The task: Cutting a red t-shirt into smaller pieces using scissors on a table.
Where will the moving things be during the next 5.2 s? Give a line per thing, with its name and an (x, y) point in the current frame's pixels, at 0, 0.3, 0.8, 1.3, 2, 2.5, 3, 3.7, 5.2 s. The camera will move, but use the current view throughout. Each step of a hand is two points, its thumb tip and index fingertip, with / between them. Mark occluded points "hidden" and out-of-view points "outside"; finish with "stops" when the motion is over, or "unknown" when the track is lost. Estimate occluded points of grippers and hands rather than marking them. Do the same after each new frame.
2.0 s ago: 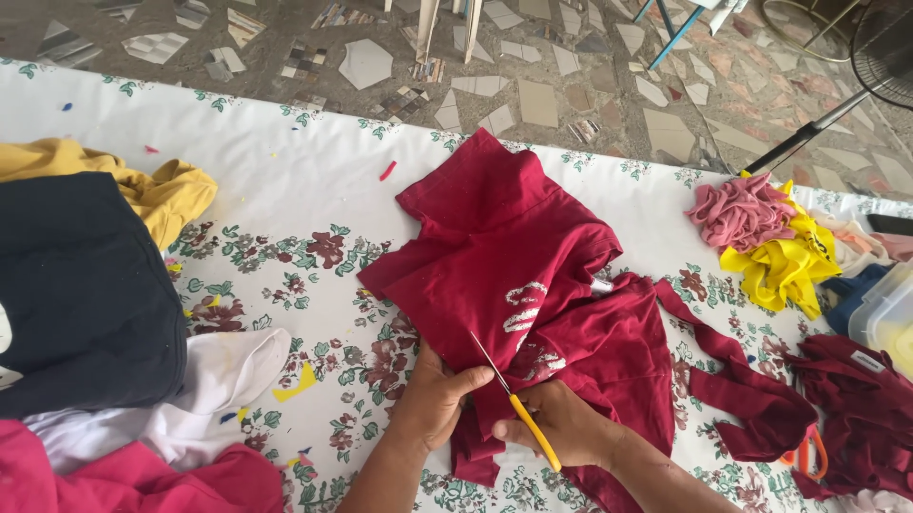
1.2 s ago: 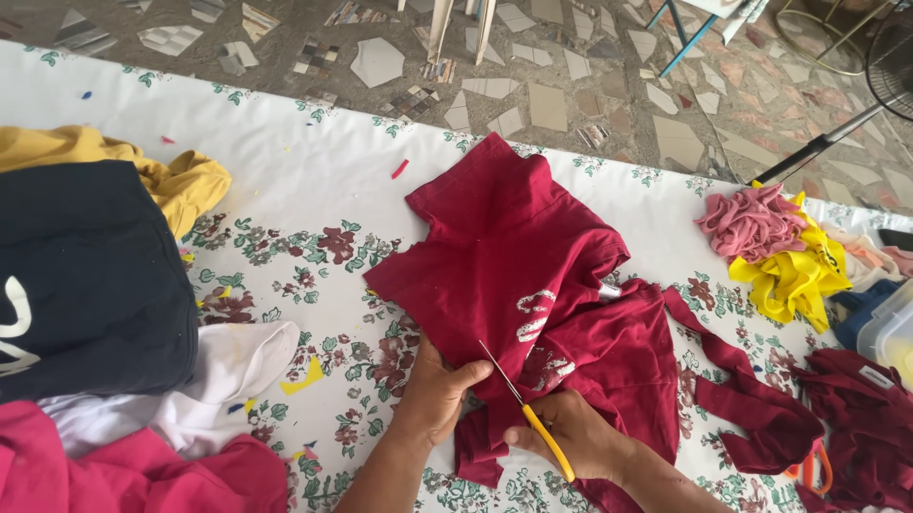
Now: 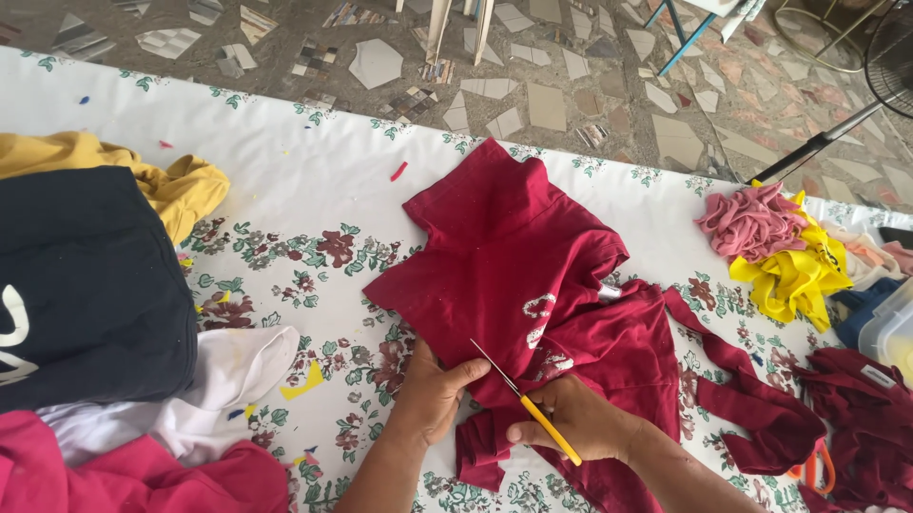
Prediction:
yellow-handled scissors: (526, 403) (521, 402) (520, 399) (519, 394) (512, 387) (509, 386) (505, 384) (505, 379) (502, 373)
left hand: (482, 373)/(460, 317) (482, 374)/(458, 316) (482, 369)/(461, 317) (476, 366)/(450, 309) (483, 378)/(459, 321) (466, 363)/(451, 321) (468, 366)/(453, 322) (471, 358)/(447, 318) (453, 348)/(409, 297)
right hand: (510, 437)/(546, 445) (505, 431)/(541, 444) (506, 430)/(545, 440) (502, 425)/(545, 433) (496, 418)/(520, 422) (494, 421)/(511, 424) (489, 414)/(509, 415) (489, 409)/(526, 416) (491, 407)/(521, 400)

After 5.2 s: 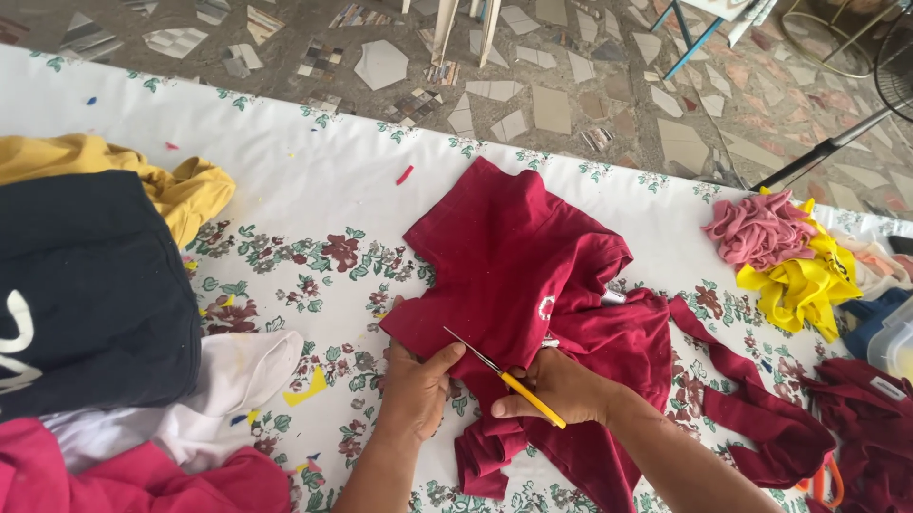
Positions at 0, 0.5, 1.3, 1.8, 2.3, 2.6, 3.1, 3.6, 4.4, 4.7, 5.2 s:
yellow-handled scissors: (506, 378) (507, 376) (499, 371) (489, 368) (486, 366) (485, 366) (475, 363) (470, 362) (464, 355) stops
left hand: (458, 352)/(413, 299) (462, 359)/(402, 299) (451, 356)/(387, 302) (451, 360)/(387, 304) (440, 350)/(374, 298) (438, 350)/(370, 299) (419, 343)/(358, 306) (423, 345)/(359, 305) (413, 333)/(361, 304) (406, 331)/(362, 303) (404, 327)/(402, 318)
right hand: (495, 412)/(525, 406) (497, 409)/(523, 399) (490, 406)/(499, 385) (479, 400)/(486, 375) (475, 403)/(482, 375) (474, 399)/(483, 385) (462, 398)/(488, 390) (459, 396)/(475, 381) (450, 389)/(475, 372) (452, 393)/(475, 381) (448, 395)/(453, 369)

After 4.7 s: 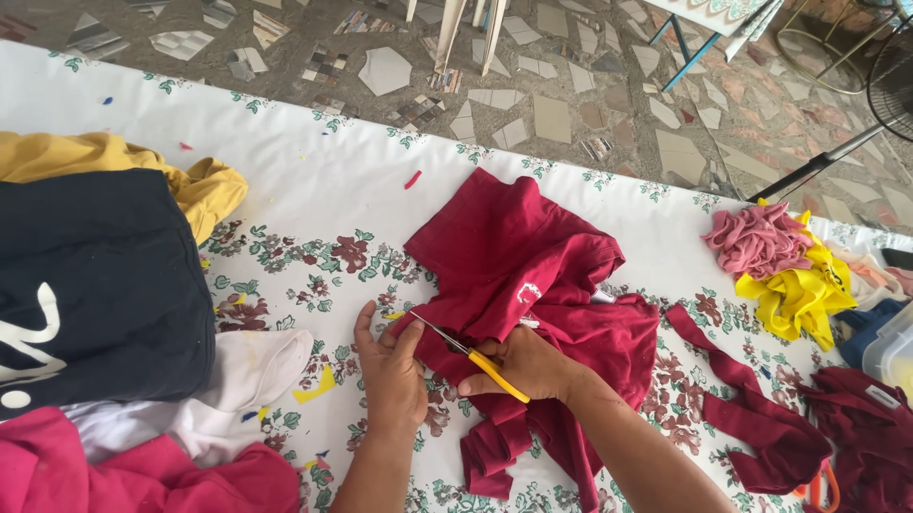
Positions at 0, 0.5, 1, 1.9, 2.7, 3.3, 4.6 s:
yellow-handled scissors: (474, 356) (471, 355) (469, 354) (455, 358) (452, 356) (451, 353) (507, 370)
left hand: (417, 329)/(374, 302) (415, 326)/(413, 317) (417, 324)/(424, 326) (413, 332)/(415, 325) (415, 336)/(418, 324) (404, 322)/(408, 322) (413, 319)/(418, 320)
right hand: (461, 391)/(484, 381) (458, 393)/(462, 368) (454, 387)/(468, 376) (438, 383)/(465, 386) (432, 383)/(459, 379) (433, 382)/(457, 373) (507, 424)/(515, 355)

